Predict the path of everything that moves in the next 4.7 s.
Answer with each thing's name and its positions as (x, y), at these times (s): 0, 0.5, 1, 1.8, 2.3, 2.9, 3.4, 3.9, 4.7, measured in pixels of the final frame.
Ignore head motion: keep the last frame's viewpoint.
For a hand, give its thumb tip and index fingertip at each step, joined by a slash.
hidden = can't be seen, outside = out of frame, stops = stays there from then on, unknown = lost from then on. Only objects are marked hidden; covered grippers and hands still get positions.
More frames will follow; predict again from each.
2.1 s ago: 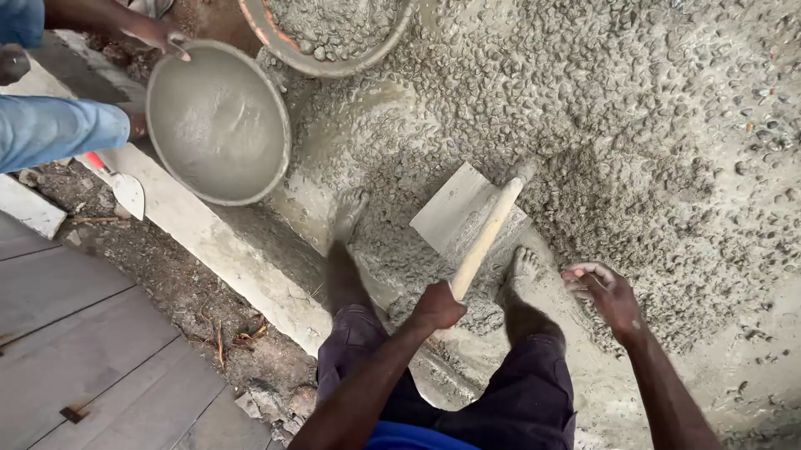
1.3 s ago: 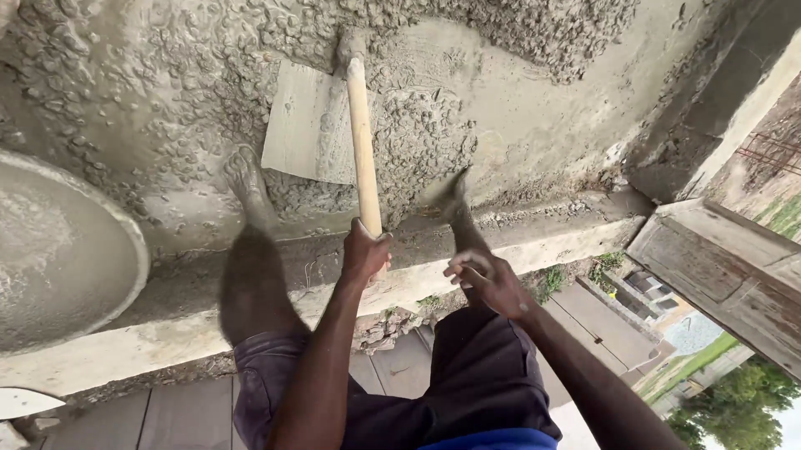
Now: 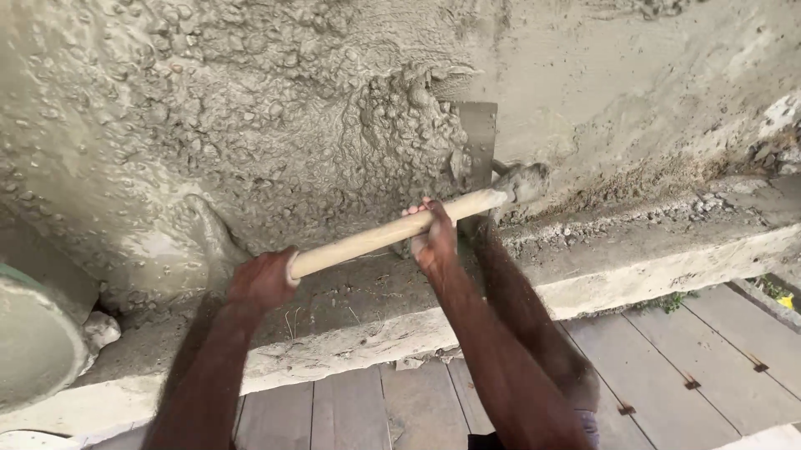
wooden-handled hoe: (425, 220) (538, 89) (332, 217) outside (238, 224) (354, 48) (113, 234) (27, 367) (330, 105)
left hand: (295, 278)/(300, 252) (432, 200)/(432, 168) (309, 348)/(302, 337) outside (123, 398)/(127, 354) (216, 161)/(216, 127) outside outside (229, 231)/(222, 201)
right hand: (430, 199)/(426, 200) (561, 47)/(559, 56) (331, 187)/(334, 190) outside (261, 174)/(258, 176) outside/(402, 14) (170, 164)/(171, 164) outside (354, 71)/(364, 82)

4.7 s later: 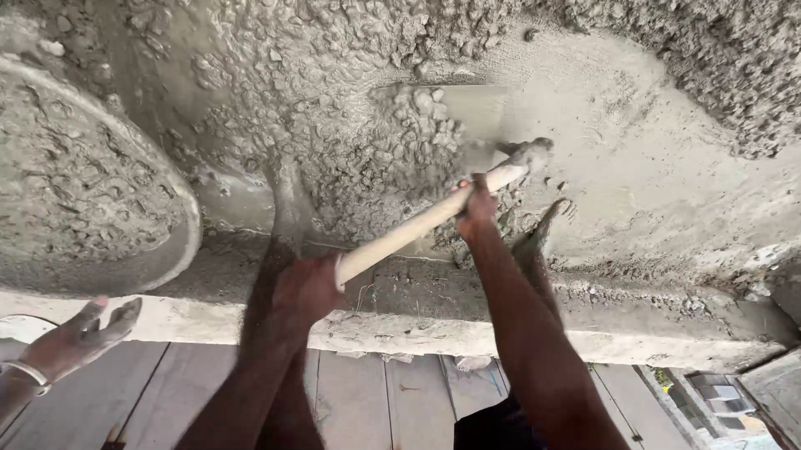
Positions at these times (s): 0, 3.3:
left hand: (341, 293)/(338, 260) outside

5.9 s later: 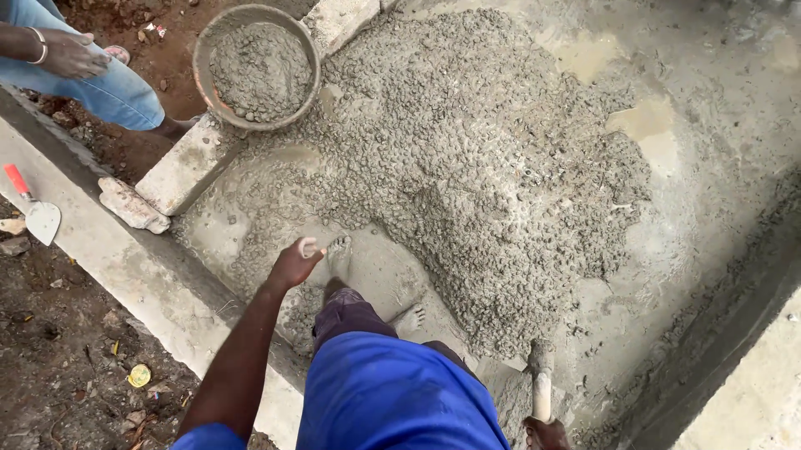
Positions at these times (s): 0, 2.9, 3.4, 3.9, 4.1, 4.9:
wooden-handled hoe: (541, 394) hidden hidden hidden outside (579, 400)
left hand: (325, 249)/(311, 239) (352, 266)/(345, 262) (297, 252)/(296, 252) (271, 238)/(272, 240) (298, 247)/(296, 249) (499, 390)/(494, 385)

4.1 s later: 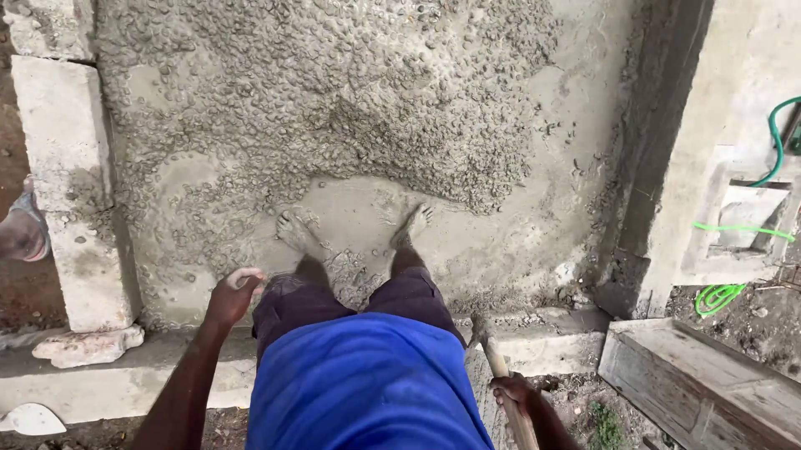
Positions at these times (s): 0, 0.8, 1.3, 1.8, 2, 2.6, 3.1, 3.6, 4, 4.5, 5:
wooden-handled hoe: (499, 373) (594, 159) (456, 152) (330, 178) (215, 161) (329, 162) (463, 122) (504, 190) (372, 187) (269, 187) (197, 149)
left hand: (261, 276)/(262, 274) (525, 215)/(517, 208) (410, 192)/(404, 191) (252, 213)/(252, 210) (48, 218)/(66, 213) (235, 229)/(243, 220) (419, 187)/(415, 179) (437, 258)/(431, 250) (331, 231)/(324, 230) (153, 230)/(157, 227) (51, 185)/(51, 177)
right hand: (488, 385)/(492, 389) (606, 152)/(605, 152) (466, 145)/(463, 147) (353, 178)/(350, 180) (223, 135)/(224, 138) (343, 144)/(342, 146) (479, 100)/(478, 107) (496, 179)/(496, 176) (383, 178)/(378, 181) (290, 178)/(283, 179) (195, 132)/(195, 137)

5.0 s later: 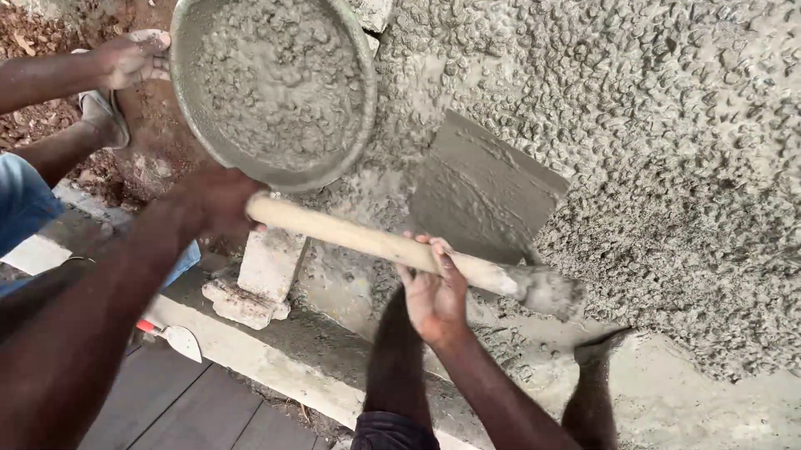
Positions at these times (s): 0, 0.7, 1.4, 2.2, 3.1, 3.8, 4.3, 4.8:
wooden-handled hoe: (428, 257) outside outside outside (782, 432) outside outside outside
left hand: (261, 236)/(263, 217) outside outside (474, 360)/(487, 345) (695, 422)/(697, 403) (548, 412)/(562, 395) outside (731, 376)/(732, 357)
right hand: (441, 253)/(435, 250) outside/(765, 448) outside outside (797, 426)/(774, 418) outside outside unknown

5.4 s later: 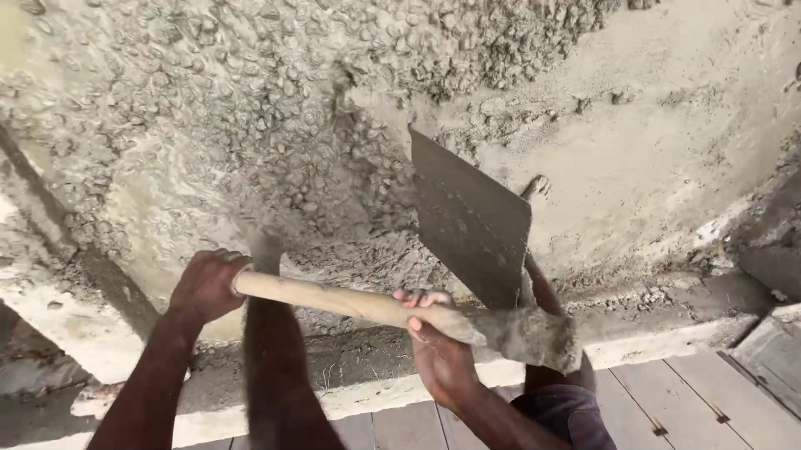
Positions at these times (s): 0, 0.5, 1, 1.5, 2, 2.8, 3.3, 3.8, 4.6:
wooden-handled hoe: (419, 315) (672, 184) (582, 150) (413, 266) outside (665, 159) (434, 203) outside (468, 183)
left hand: (245, 292)/(252, 270) (514, 290)/(512, 260) (473, 251)/(466, 224) (333, 397)/(321, 371) outside (522, 256)/(515, 232) (269, 278)/(286, 254) outside (469, 273)/(441, 250)
right hand: (416, 322)/(427, 307) (690, 158)/(683, 153) (597, 120)/(591, 124) (435, 218)/(432, 218) outside (674, 127)/(673, 132) (460, 166)/(456, 168) outside (454, 195)/(445, 194)

